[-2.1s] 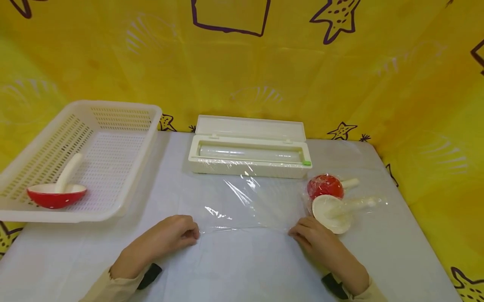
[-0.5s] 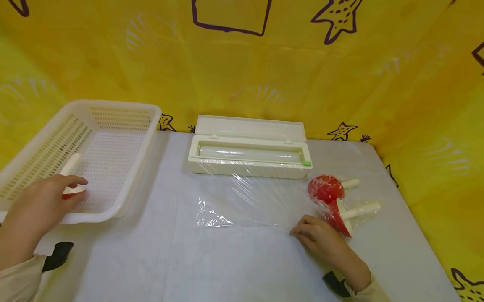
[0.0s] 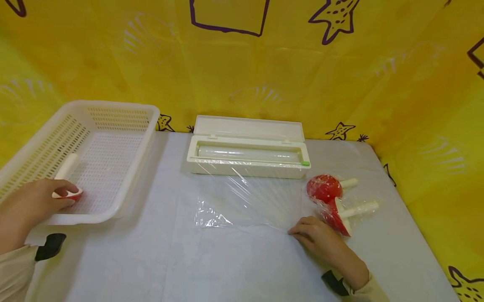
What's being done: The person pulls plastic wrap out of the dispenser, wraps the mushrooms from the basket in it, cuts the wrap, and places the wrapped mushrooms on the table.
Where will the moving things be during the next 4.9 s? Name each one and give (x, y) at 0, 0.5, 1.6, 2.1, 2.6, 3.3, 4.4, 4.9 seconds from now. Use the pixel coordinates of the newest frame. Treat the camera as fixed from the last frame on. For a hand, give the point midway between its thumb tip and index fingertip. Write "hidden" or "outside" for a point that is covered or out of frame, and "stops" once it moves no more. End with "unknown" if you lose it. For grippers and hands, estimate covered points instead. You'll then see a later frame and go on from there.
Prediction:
red and white toy mushroom: (67, 178) (77, 190) (108, 164) (171, 172) (215, 179) (239, 183) (236, 188) (233, 198)
sheet of clear plastic wrap: (245, 201) (245, 201) (245, 200) (244, 200) (246, 200) (255, 198) stops
left hand: (66, 199) (69, 197) (86, 180) (153, 188) (197, 193) (223, 195) (210, 214) (202, 217)
right hand: (290, 240) (290, 239) (289, 234) (286, 229) stops

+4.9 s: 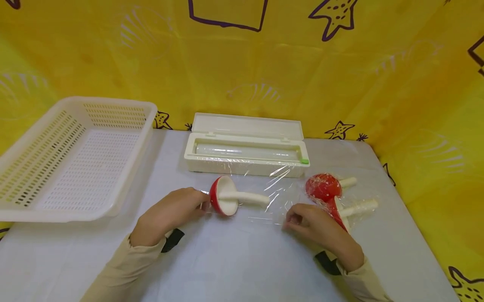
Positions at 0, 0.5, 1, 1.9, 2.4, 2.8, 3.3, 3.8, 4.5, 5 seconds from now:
red and white toy mushroom: (231, 196) (231, 182) (233, 177) (230, 171) (233, 169) (234, 171) (229, 177) (234, 171) (238, 167) (237, 152)
sheet of clear plastic wrap: (250, 195) (250, 189) (251, 183) (246, 171) (245, 168) (246, 172) (244, 175) (248, 174) (250, 171) (249, 155)
left hand: (199, 216) (198, 207) (200, 198) (202, 166) (208, 159) (211, 159) (212, 164) (215, 191) (229, 172) (230, 154)
right hand: (284, 229) (287, 224) (291, 214) (280, 169) (267, 170) (254, 179) (255, 180) (256, 178) (256, 178) (261, 160)

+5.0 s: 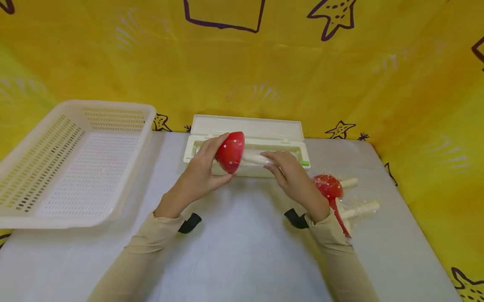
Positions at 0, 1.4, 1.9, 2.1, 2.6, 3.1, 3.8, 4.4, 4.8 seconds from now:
red and white toy mushroom: (237, 154) (233, 132) (233, 145) (233, 142) (235, 151) (239, 178) (241, 193) (242, 193) (238, 190)
sheet of clear plastic wrap: (249, 158) (250, 139) (251, 146) (251, 144) (252, 151) (254, 179) (253, 187) stops
left hand: (229, 156) (227, 135) (228, 148) (226, 144) (229, 154) (232, 179) (235, 194) (226, 181) (220, 176)
right hand: (260, 162) (265, 142) (266, 154) (267, 150) (268, 160) (264, 190) (256, 212) (255, 209) (254, 206)

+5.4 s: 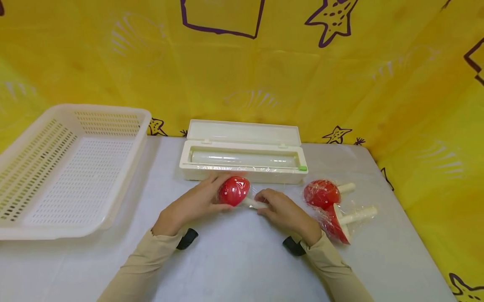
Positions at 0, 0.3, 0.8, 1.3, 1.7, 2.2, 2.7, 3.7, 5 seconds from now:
red and white toy mushroom: (237, 193) (238, 189) (239, 184) (240, 186) (239, 184) (236, 182) (238, 182) (238, 147) (236, 158)
sheet of clear plastic wrap: (250, 191) (251, 189) (250, 184) (251, 186) (251, 184) (249, 182) (251, 182) (251, 149) (252, 161)
left hand: (232, 193) (225, 190) (232, 186) (230, 185) (233, 184) (231, 183) (231, 183) (232, 148) (227, 163)
right hand: (254, 208) (257, 203) (264, 192) (260, 196) (259, 194) (260, 195) (262, 192) (264, 150) (269, 163)

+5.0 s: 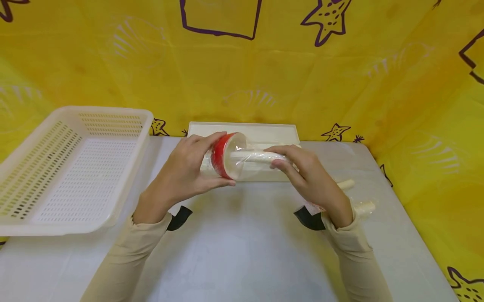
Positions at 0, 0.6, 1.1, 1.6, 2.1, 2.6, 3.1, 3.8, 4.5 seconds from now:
red and white toy mushroom: (234, 156) (238, 190) (238, 189) (235, 189) (239, 190) (238, 190) (242, 187) stops
sheet of clear plastic wrap: (250, 159) (250, 185) (249, 189) stops
left hand: (226, 161) (230, 195) (228, 194) (225, 188) (228, 190) (232, 181) (262, 176) (296, 168) (304, 165)
right hand: (266, 160) (262, 197) (255, 201) (253, 200) (271, 179) (288, 167) (292, 166) (295, 164) (298, 164)

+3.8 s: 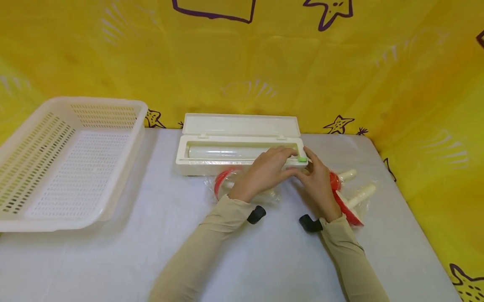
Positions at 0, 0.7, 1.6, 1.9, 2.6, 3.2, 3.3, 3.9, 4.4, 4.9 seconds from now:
sheet of clear plastic wrap: (227, 180) (227, 180) (227, 180) (227, 180) (227, 180) (227, 180) (227, 180) (227, 180) (227, 180) (247, 184)
green sliding cutter: (302, 159) (304, 159) (285, 159) (280, 159) (249, 158) (223, 158) (219, 158) (184, 159) hidden hidden
left hand: (296, 163) (305, 160) (286, 159) (281, 159) (249, 160) (221, 160) (216, 160) (180, 159) (196, 163) (201, 168)
right hand: (296, 159) (299, 159) (297, 158) (297, 159) (296, 159) (297, 159) (296, 159) (297, 160) (288, 163) (284, 170)

